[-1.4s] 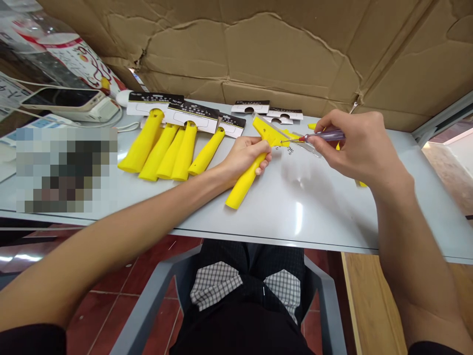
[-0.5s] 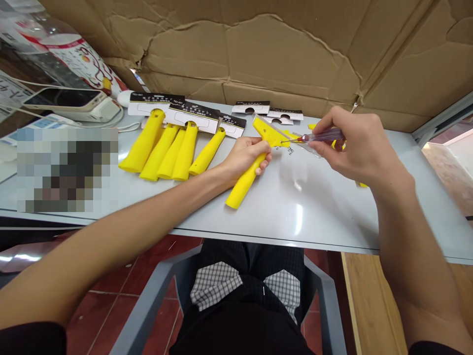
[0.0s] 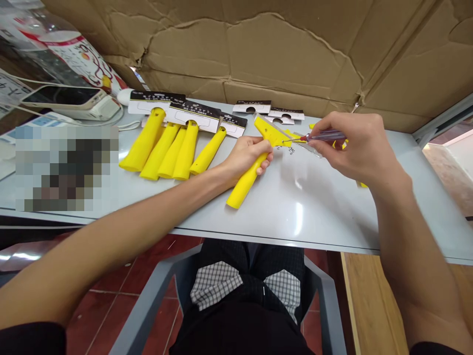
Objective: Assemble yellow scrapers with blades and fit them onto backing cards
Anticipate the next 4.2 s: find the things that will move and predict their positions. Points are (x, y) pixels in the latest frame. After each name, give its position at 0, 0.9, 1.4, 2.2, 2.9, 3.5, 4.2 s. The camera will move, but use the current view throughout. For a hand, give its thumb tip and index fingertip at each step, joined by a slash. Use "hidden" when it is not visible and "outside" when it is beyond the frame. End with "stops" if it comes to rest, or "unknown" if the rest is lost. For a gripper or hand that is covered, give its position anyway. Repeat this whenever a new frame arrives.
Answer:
right hand: (312, 144)/(310, 142) (313, 135)/(319, 136) (314, 140)/(313, 146) (317, 138)/(315, 141) (316, 140)/(315, 141) (315, 137)/(312, 143) (312, 137)/(311, 140)

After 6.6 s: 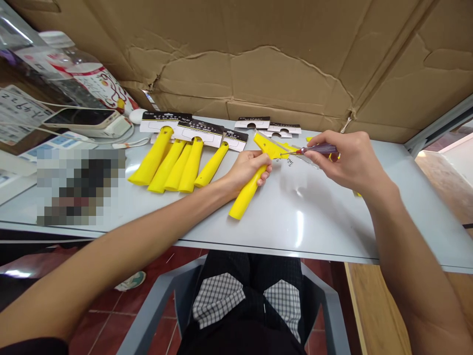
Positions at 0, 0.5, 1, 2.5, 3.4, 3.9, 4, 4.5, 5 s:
yellow plastic scraper: (258, 175) (259, 175) (259, 175) (259, 175) (258, 171) (243, 155) (243, 152) (247, 155) (260, 164)
purple-handled screwdriver: (310, 150) (311, 152) (310, 155) (310, 156) (313, 158) (295, 174) (293, 173) (286, 175) (286, 175)
left hand: (273, 163)/(269, 165) (273, 163)/(269, 166) (273, 164)/(270, 166) (273, 163)/(269, 166) (274, 161)/(270, 159) (245, 118)/(254, 130) (244, 118)/(259, 128) (251, 129)/(256, 135) (277, 151)/(272, 143)
right hand: (308, 154)/(307, 153) (306, 153)/(310, 155) (305, 152)/(314, 161) (308, 158)/(302, 161) (315, 163)/(303, 160) (300, 177)/(292, 177) (300, 177)/(292, 177) (306, 161)/(299, 164) (296, 162)/(294, 165)

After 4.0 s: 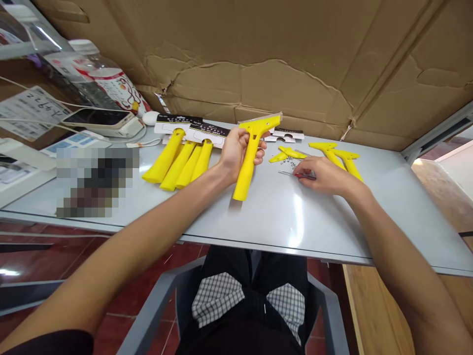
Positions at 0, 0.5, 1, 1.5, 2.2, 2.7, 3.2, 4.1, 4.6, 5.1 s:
yellow plastic scraper: (251, 155) (254, 158) (265, 166) (265, 167) (267, 176) (266, 176) (266, 175) (264, 172) (269, 165) (263, 166)
left hand: (254, 124)/(266, 133) (259, 134)/(264, 140) (283, 155)/(278, 147) (281, 159)/(275, 149) (288, 159)/(283, 156) (285, 158)/(280, 155) (284, 158)/(280, 156) (285, 168)/(282, 156) (280, 167)/(276, 134) (272, 162)/(281, 149)
right hand: (303, 180)/(294, 179) (308, 166)/(302, 168) (299, 166)/(297, 169) (302, 168)/(298, 171) (292, 158)/(290, 158) (293, 159)/(286, 163) (294, 160)/(284, 161) (291, 164)/(285, 159) (293, 162)/(294, 162) (302, 154)/(297, 147)

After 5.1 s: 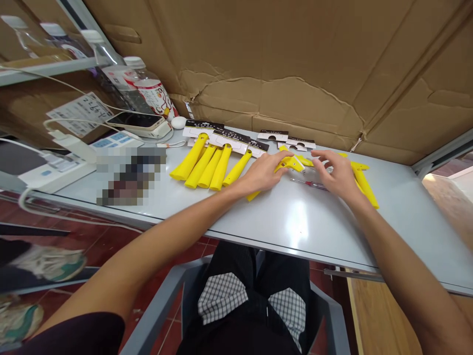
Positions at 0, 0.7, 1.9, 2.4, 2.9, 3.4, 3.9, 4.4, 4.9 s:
yellow plastic scraper: (276, 172) (275, 174) (276, 174) (280, 180) (283, 186) (285, 184) (276, 171) (284, 184) (285, 183)
purple-handled screwdriver: (309, 183) (309, 183) (309, 183) (309, 183) (309, 183) (309, 183) (309, 182) (323, 166) (321, 164)
left hand: (285, 169)/(294, 157) (283, 167)/(297, 163) (287, 173)/(297, 170) (299, 170)/(300, 159) (302, 176)/(298, 168) (299, 172)/(295, 166) (282, 156)/(279, 150) (294, 167)/(287, 161) (295, 169)/(288, 163)
right hand: (314, 162)/(309, 156) (309, 173)/(303, 174) unknown

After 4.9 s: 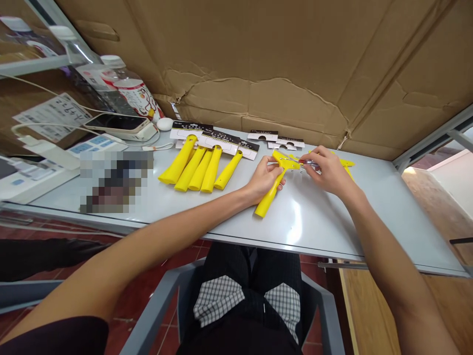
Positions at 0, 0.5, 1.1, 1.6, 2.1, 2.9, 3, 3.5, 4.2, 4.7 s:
purple-handled screwdriver: (309, 163) (299, 162) (303, 156) (303, 158) (308, 159) (308, 163) (309, 161) (311, 159) (314, 158) (316, 159)
right hand: (307, 165)/(299, 163) (306, 161)/(302, 168) (310, 149)/(311, 152) (301, 158)/(304, 159) (309, 151)/(310, 156) (306, 156)/(308, 155) (307, 156)/(310, 155) (306, 157)/(312, 159) (306, 158)/(311, 159) (307, 160)/(307, 164)

